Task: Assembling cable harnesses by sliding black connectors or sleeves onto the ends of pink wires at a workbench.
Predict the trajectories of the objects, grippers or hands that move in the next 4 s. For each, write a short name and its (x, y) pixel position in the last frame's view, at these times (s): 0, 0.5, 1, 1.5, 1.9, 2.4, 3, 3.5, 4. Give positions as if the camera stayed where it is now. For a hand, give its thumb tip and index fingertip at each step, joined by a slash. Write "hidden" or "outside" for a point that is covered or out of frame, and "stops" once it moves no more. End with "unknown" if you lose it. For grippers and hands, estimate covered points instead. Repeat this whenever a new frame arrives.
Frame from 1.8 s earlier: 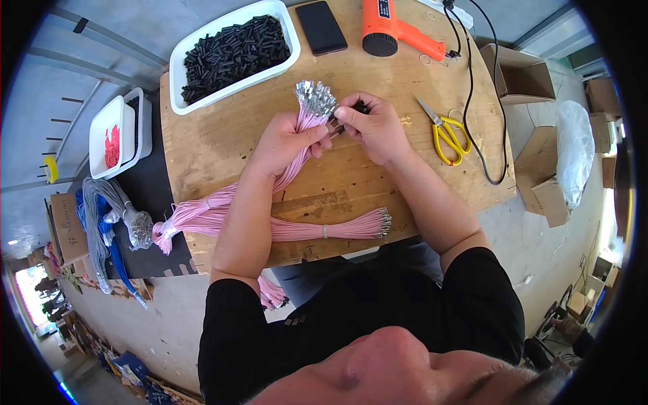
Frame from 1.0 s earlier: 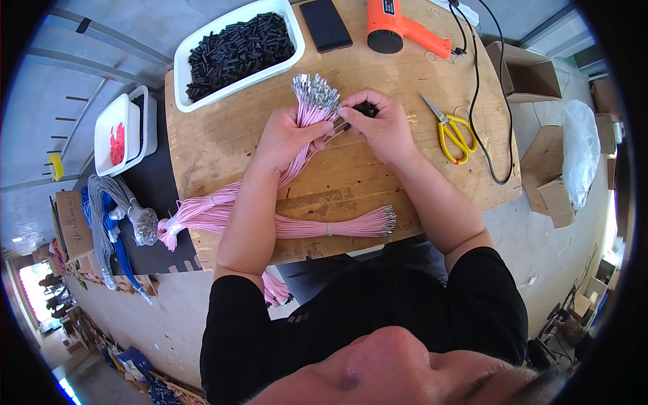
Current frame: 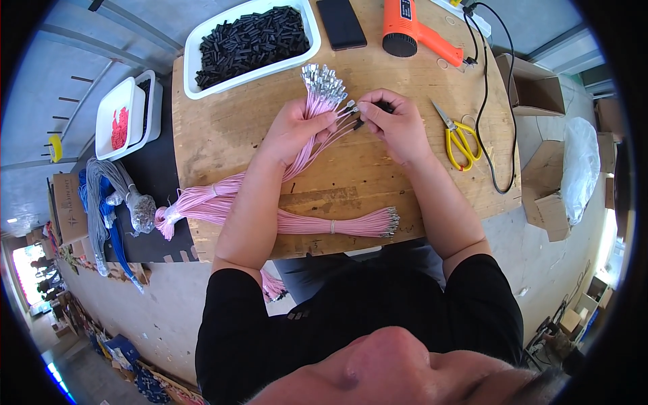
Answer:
handful of black sleeves: (385, 107) (380, 110) (390, 111) (381, 106) (382, 104) (386, 105) (387, 106) (383, 119) (378, 121)
right hand: (361, 105)/(360, 104) (358, 111)/(357, 110) (385, 92)/(372, 88) (366, 105)/(361, 99) (364, 107)/(362, 100) (366, 106)/(363, 98) (366, 104)/(366, 102) (375, 96)/(367, 102) (368, 102)/(364, 107)

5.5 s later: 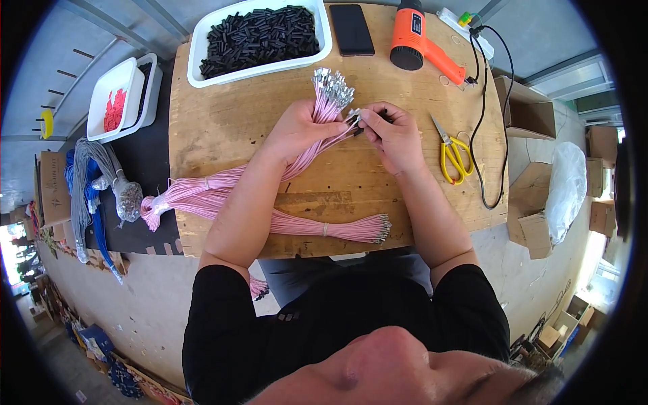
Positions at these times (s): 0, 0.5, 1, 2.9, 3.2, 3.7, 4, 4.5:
right hand: (364, 112)/(362, 114) (363, 111)/(362, 113) (358, 119)/(359, 117) (370, 115)/(365, 104) (367, 118)/(367, 108) (367, 116)/(366, 106) (366, 117)/(364, 109) (382, 102)/(372, 105)

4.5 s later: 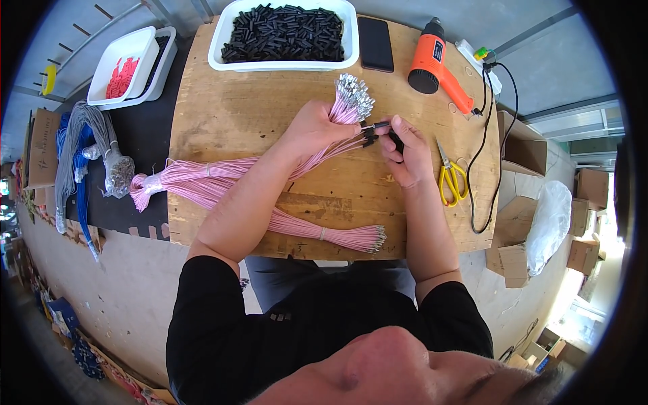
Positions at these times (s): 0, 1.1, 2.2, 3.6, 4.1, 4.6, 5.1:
right hand: (396, 119)/(386, 120) (386, 124)/(380, 129) (370, 133)/(370, 130) (407, 115)/(397, 116) (398, 120)/(395, 123) (382, 128)/(380, 122) (381, 129)/(381, 120)

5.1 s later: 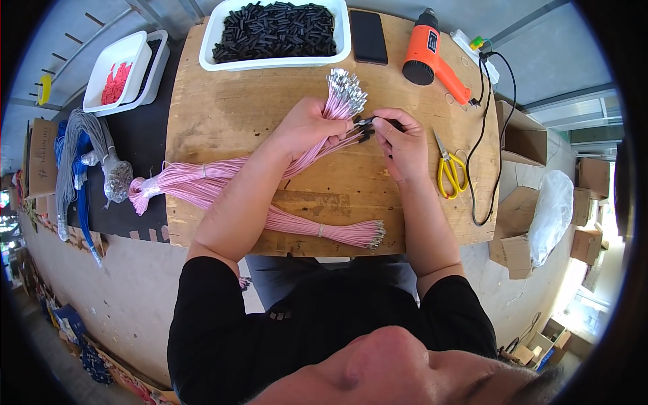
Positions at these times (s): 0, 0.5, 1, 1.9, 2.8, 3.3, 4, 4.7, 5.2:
handful of black sleeves: (395, 126) (395, 125) (389, 137) (385, 137) (385, 133) (408, 124) (399, 129) (392, 123) (396, 124)
right hand: (376, 122)/(376, 114) (375, 122)/(374, 118) (384, 115)/(376, 116) (381, 115)/(372, 118) (361, 127)/(363, 124) (415, 104)/(402, 100) (400, 110)/(386, 106) (376, 122)/(375, 114) (374, 122)/(374, 114)

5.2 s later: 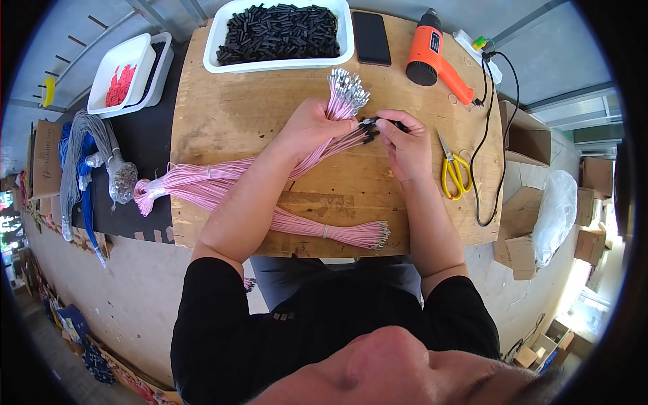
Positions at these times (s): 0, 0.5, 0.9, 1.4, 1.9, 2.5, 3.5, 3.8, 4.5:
handful of black sleeves: (400, 126) (400, 128) (402, 125) (389, 137) (393, 136) (389, 128) (393, 127) (391, 128) (398, 132)
left hand: (355, 125)/(351, 123) (353, 125)/(350, 127) (353, 126)/(349, 126) (354, 126)/(350, 128) (354, 127)/(351, 127) (355, 141)/(355, 124) (352, 137)/(351, 127) (349, 130)/(349, 122) (350, 128)/(348, 123)
right hand: (378, 124)/(378, 115) (379, 123)/(377, 117) (384, 119)/(382, 115) (387, 117)/(377, 119) (387, 116)/(379, 118) (371, 124)/(367, 117) (373, 121)/(370, 118) (372, 122)/(368, 120) (399, 114)/(391, 106)

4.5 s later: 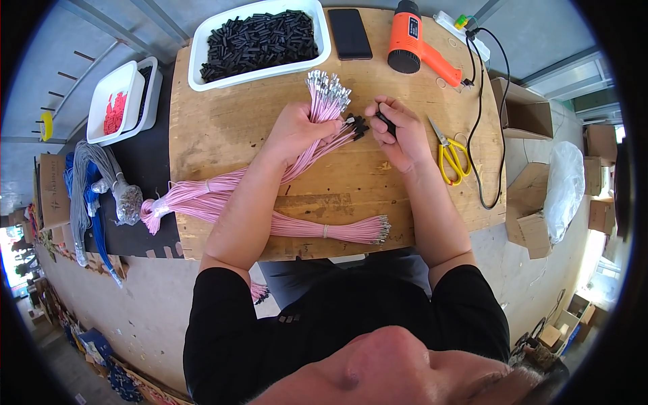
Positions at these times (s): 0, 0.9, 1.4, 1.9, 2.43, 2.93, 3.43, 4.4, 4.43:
handful of black sleeves: (388, 124) (382, 119) (385, 118) (387, 116) (377, 130) (385, 127) (381, 120) (399, 115) (400, 116)
right hand: (386, 105)/(377, 99) (363, 119)/(361, 112) (365, 115)/(361, 112) (371, 111)/(365, 110) (371, 111)/(361, 114) (376, 107)/(370, 108) (361, 119)/(358, 112) (394, 96)/(383, 93) (397, 97)/(386, 92)

